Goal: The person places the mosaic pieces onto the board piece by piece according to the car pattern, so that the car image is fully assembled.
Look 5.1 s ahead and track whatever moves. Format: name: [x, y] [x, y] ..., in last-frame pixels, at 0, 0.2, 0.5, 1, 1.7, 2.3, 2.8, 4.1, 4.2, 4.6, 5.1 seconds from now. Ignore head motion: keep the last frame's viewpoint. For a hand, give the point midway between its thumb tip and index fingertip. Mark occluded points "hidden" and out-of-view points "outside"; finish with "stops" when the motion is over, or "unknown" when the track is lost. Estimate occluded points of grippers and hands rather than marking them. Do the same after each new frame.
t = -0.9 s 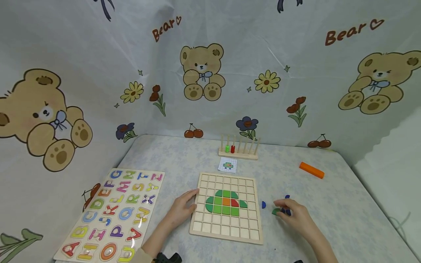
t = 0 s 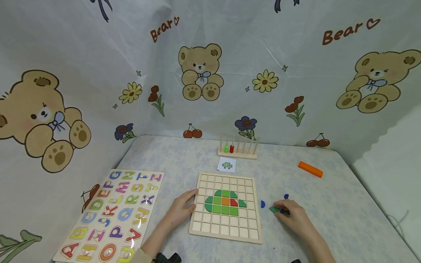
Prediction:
green quarter-circle mosaic piece: [274, 210] [274, 209] [272, 208] [272, 206] [272, 205] [270, 207] [268, 207] [247, 204] [246, 205] [244, 210] [242, 211]
right hand: [278, 211] [277, 210] [275, 208] [270, 205] [271, 204] [271, 208] [269, 207] [248, 204] [246, 205] [243, 210] [243, 212]

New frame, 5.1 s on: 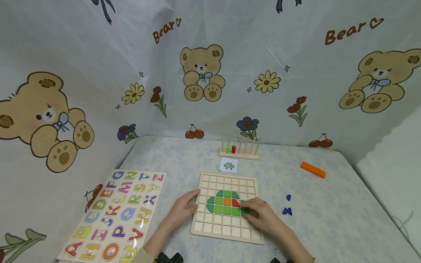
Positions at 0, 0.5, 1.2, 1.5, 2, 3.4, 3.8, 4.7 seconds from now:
blue semicircle mosaic piece: [288, 197] [288, 197] [288, 197] [288, 197] [288, 197] [288, 198] [286, 199] [261, 194]
right hand: [244, 212] [245, 213] [246, 210] [254, 202] [289, 196] [291, 198] [290, 198] [264, 194]

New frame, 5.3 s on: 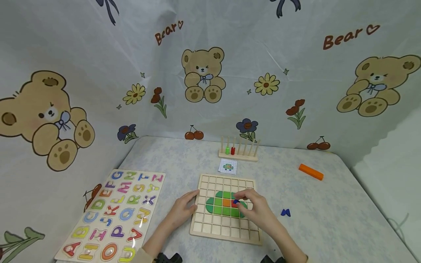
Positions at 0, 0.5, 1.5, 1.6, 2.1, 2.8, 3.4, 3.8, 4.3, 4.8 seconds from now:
blue semicircle mosaic piece: [236, 202] [224, 209] [217, 217] stops
right hand: [238, 202] [225, 210] [217, 218] [217, 218] [216, 219] [216, 219] [218, 212] [240, 199] [265, 198] [265, 205]

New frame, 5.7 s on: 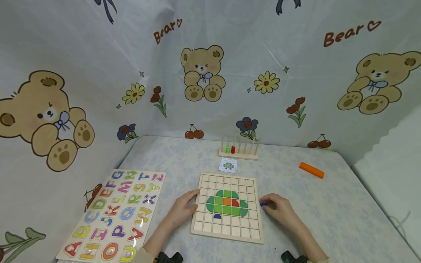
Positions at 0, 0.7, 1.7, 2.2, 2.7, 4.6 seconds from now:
blue semicircle mosaic piece: [263, 204] [261, 200] [231, 209] [220, 214] [214, 219] [215, 219]
right hand: [264, 205] [262, 201] [232, 211] [219, 217] [215, 221] [214, 222]

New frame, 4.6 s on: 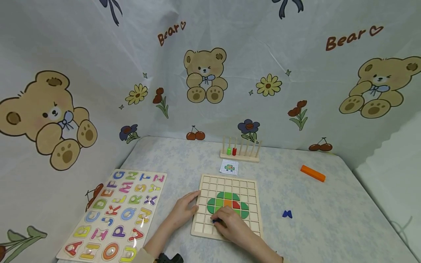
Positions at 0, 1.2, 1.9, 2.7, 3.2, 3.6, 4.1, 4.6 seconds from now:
right hand: [214, 223] [214, 222] [215, 224] [216, 223] [221, 219] [256, 209] [288, 205] [288, 212]

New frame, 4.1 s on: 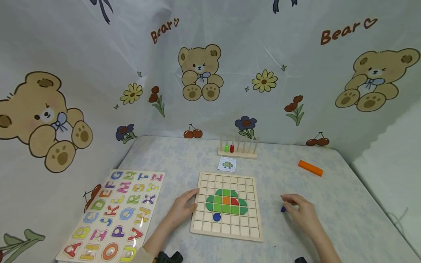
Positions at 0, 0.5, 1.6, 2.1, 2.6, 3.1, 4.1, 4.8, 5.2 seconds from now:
blue semicircle mosaic piece: [283, 209] [283, 209] [281, 208] [280, 208] [277, 208] [276, 208] [272, 200] [247, 204] [238, 210]
right hand: [285, 201] [286, 207] [284, 210] [286, 206] [282, 206] [280, 208] [276, 201] [251, 206] [242, 213]

